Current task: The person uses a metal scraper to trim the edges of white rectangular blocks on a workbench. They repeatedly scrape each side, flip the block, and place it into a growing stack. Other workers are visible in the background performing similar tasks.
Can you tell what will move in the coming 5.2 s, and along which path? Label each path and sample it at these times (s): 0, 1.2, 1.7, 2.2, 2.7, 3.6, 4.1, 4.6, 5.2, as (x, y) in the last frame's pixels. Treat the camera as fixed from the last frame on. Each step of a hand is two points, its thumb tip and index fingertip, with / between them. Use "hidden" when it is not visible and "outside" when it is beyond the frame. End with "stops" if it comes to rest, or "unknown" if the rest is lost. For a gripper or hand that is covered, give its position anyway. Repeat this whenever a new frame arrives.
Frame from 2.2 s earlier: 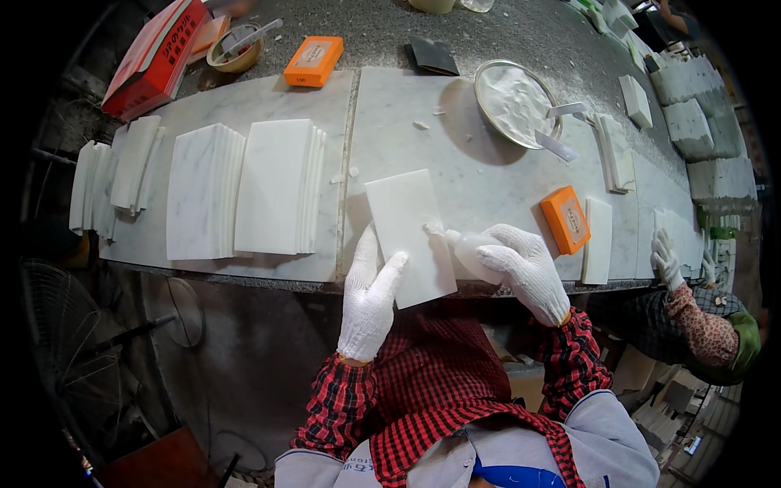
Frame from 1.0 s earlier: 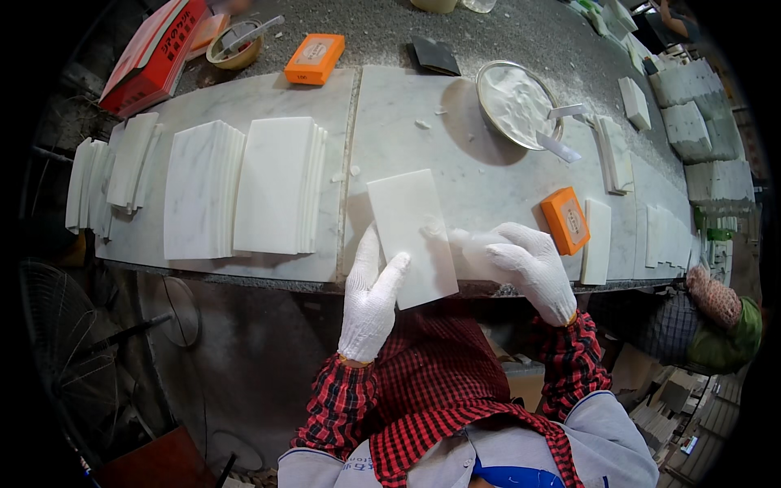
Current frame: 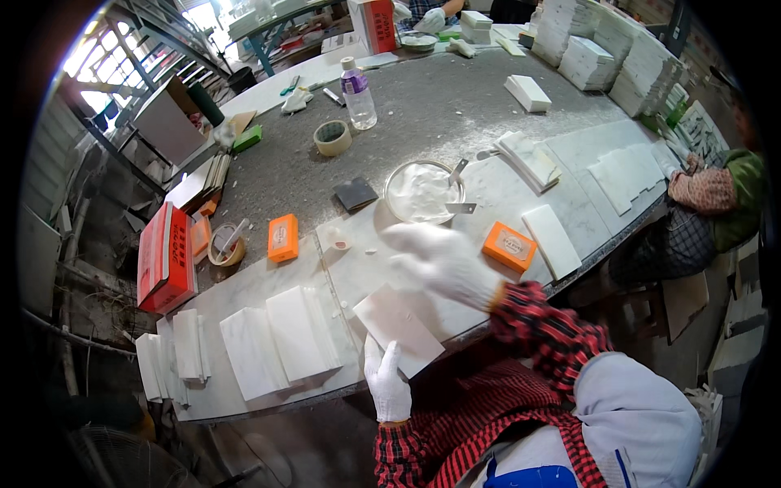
white marble tile: (398, 329) (404, 197) (402, 195) (322, 341) (333, 341) (358, 335) (426, 313) stops
metal scraper blade: (460, 207) (460, 170) (462, 232) (400, 292) (394, 302) (410, 310) (482, 245) (489, 277) (494, 275)
left hand: (395, 342)/(385, 318) (404, 205)/(392, 179) (395, 216)/(383, 177) (329, 368)/(300, 343) (341, 368)/(321, 346) (352, 359)/(341, 339) (416, 326)/(408, 296) (433, 334)/(386, 291) (427, 343)/(395, 296)
right hand: (400, 253)/(396, 225) (474, 181)/(468, 169) (478, 248)/(468, 230) (422, 313)/(408, 299) (412, 323)/(395, 314) (440, 309)/(419, 306) (505, 253)/(489, 247) (505, 282)/(503, 274) (513, 285)/(506, 285)

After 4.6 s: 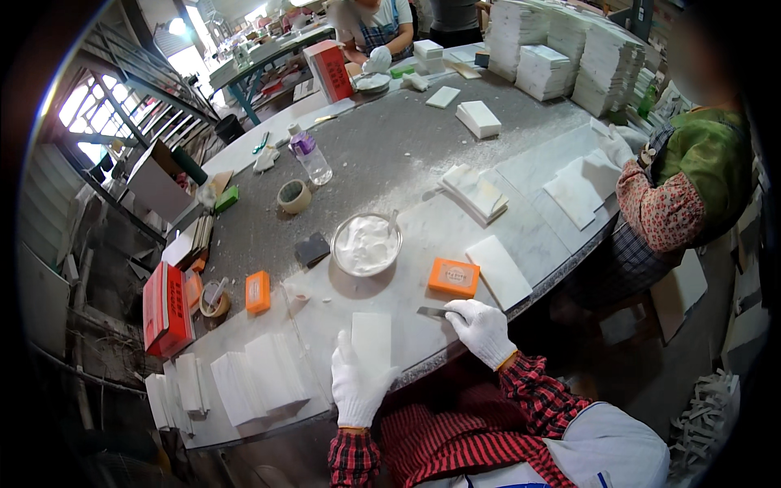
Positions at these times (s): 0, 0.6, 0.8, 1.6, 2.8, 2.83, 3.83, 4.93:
metal scraper blade: (433, 312) (435, 311) (416, 343) (407, 372) (378, 337) (379, 337) hidden (428, 321)
left hand: (386, 367)/(340, 333) (384, 375)/(347, 336) (391, 372)/(358, 346) (408, 402)/(391, 379) (397, 386)/(356, 339) (396, 384)/(357, 338) (389, 369)/(370, 343) (431, 397)/(422, 375)
right hand: (450, 315)/(449, 308) (455, 318)/(451, 318) (435, 349)/(429, 350) (429, 373)/(425, 369) (397, 330)/(381, 328) (398, 330)/(381, 328) (403, 344)/(384, 337) (442, 335)/(433, 320)

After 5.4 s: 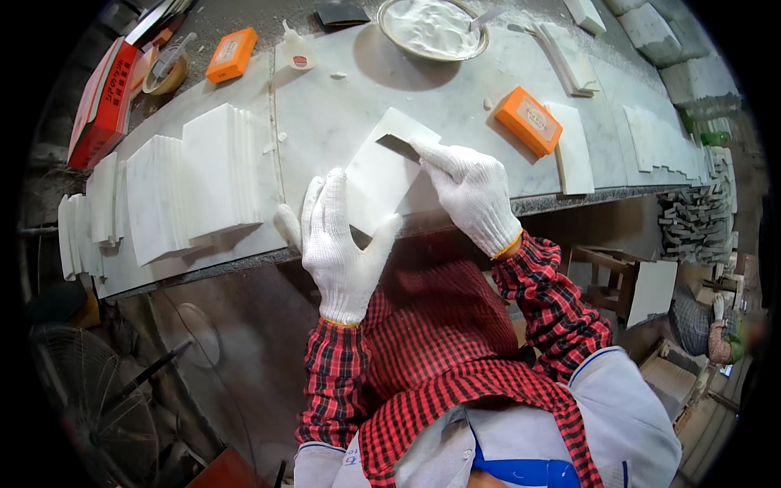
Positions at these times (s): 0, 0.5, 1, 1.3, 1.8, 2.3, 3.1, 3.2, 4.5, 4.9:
white marble tile: (384, 173) (383, 172) (385, 173) (391, 167) (391, 167) (391, 167) (446, 195) (441, 190) (413, 149) (427, 175)
metal scraper blade: (399, 148) (389, 143) (385, 158) (506, 148) (497, 154) (487, 160) (526, 137) (530, 131) (459, 107) (402, 111)
left hand: (388, 221)/(339, 176) (388, 220)/(337, 173) (387, 222)/(337, 176) (404, 219)/(355, 156) (449, 237)/(437, 213) (392, 237)/(353, 176) (441, 221)/(423, 182) (445, 223)/(420, 182) (404, 180)/(397, 150) (419, 206)/(408, 162)
right hand: (432, 165)/(418, 143) (423, 161)/(407, 145) (422, 180)/(400, 165) (522, 175)/(505, 158) (472, 266)/(462, 228) (504, 188)/(496, 167) (527, 172)/(503, 151) (536, 166)/(509, 149) (492, 126)/(472, 112) (435, 115)/(422, 98)

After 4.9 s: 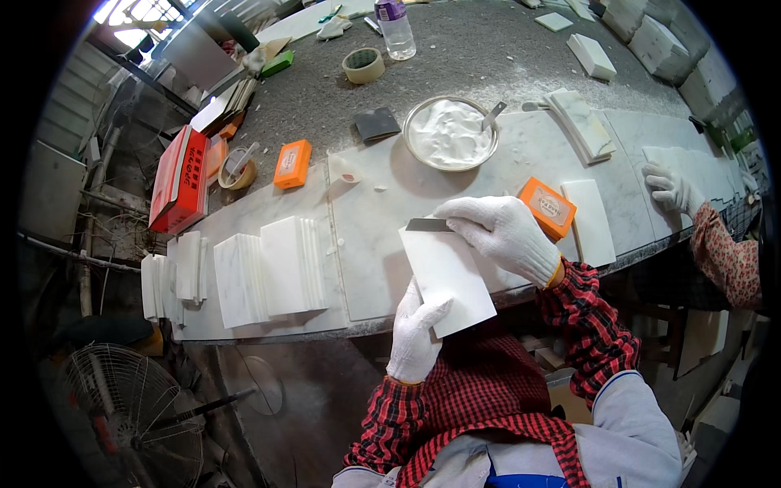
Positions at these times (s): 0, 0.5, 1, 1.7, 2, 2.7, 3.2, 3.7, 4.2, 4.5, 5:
white marble tile: (447, 278) (454, 289) (453, 295) (448, 290) (449, 291) (446, 286) (429, 273) (421, 264) (421, 263) (417, 264) (412, 263)
metal scraper blade: (428, 224) (429, 239) (428, 247) (439, 235) (456, 238) (490, 225) (491, 184) (481, 167) (467, 165) (467, 164) (470, 177)
left hand: (445, 300)/(441, 261) (450, 305)/(450, 273) (448, 301)/(452, 279) (441, 303)/(448, 277) (444, 307)/(445, 278) (442, 304)/(421, 265) (437, 316)/(394, 258) (417, 303)/(386, 248) (423, 305)/(382, 256) stops
right hand: (454, 225)/(443, 210) (451, 247)/(444, 234) (451, 253)/(440, 242) (463, 240)/(455, 230) (478, 250)/(468, 238) (510, 251)/(497, 233) (517, 200)/(508, 189) (510, 172)/(501, 167) (493, 167)/(483, 165) (489, 165)/(479, 164) (502, 189)/(491, 184)

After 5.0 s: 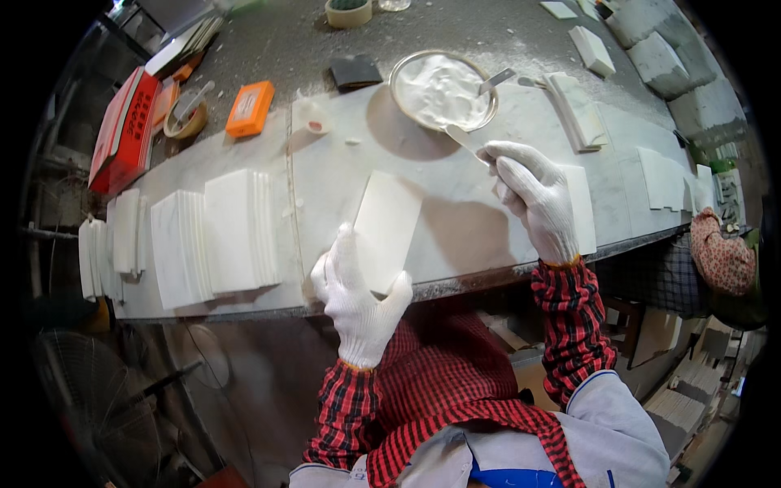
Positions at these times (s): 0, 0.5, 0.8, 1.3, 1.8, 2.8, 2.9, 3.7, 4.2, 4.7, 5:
small plastic glue bottle: (311, 117) (311, 117) (311, 117) (311, 117) (311, 117) (311, 117) (311, 117) (378, 283) (389, 277) stops
metal scraper blade: (465, 142) (437, 229) (431, 229) (432, 237) (424, 226) (422, 247) (435, 245) (460, 203) stops
left hand: (394, 279)/(347, 228) (398, 277)/(355, 228) (397, 278)/(355, 228) (398, 277)/(355, 229) (399, 276)/(360, 228) (334, 166)/(283, 137) (330, 147)/(283, 122) (370, 283)/(368, 273) (381, 274)/(380, 278) (373, 269)/(378, 273) (375, 269)/(380, 272)
right hand: (501, 162)/(486, 153) (468, 243)/(453, 230) (467, 251)/(451, 232) (465, 260)/(452, 243) (450, 264)/(445, 238) (460, 273)/(448, 252) (470, 269)/(460, 247) (483, 237)/(481, 211) stops

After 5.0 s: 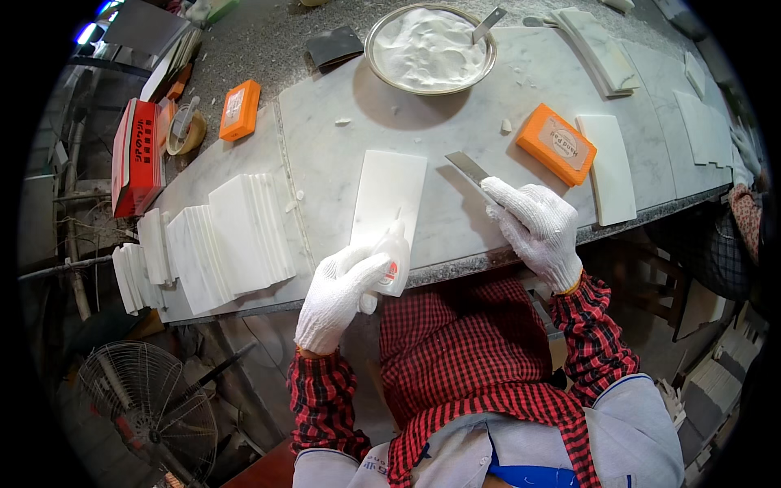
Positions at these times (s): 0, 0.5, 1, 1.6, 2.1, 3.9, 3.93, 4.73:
white marble tile: (388, 207) (388, 207) (388, 207) (388, 207) (388, 207) (372, 179) (375, 168) (393, 28)
small plastic glue bottle: (390, 261) (389, 261) (389, 261) (388, 265) (386, 265) (279, 112) stops
metal scraper blade: (466, 170) (466, 170) (466, 169) (467, 169) (466, 168) (472, 68) (476, 67) (486, 34)
left hand: (381, 255)/(391, 255) (380, 255)/(390, 253) (378, 254)/(388, 249) (379, 260)/(387, 258) (375, 258)/(383, 252) (385, 240)/(308, 159) (382, 227)/(302, 142) (366, 71)/outside
right hand: (497, 211)/(492, 180) (496, 211)/(491, 181) (494, 210)/(492, 180) (496, 208)/(493, 180) (497, 207)/(493, 180) (513, 88)/(494, 75) (517, 88)/(498, 75) (533, 75)/(517, 45)

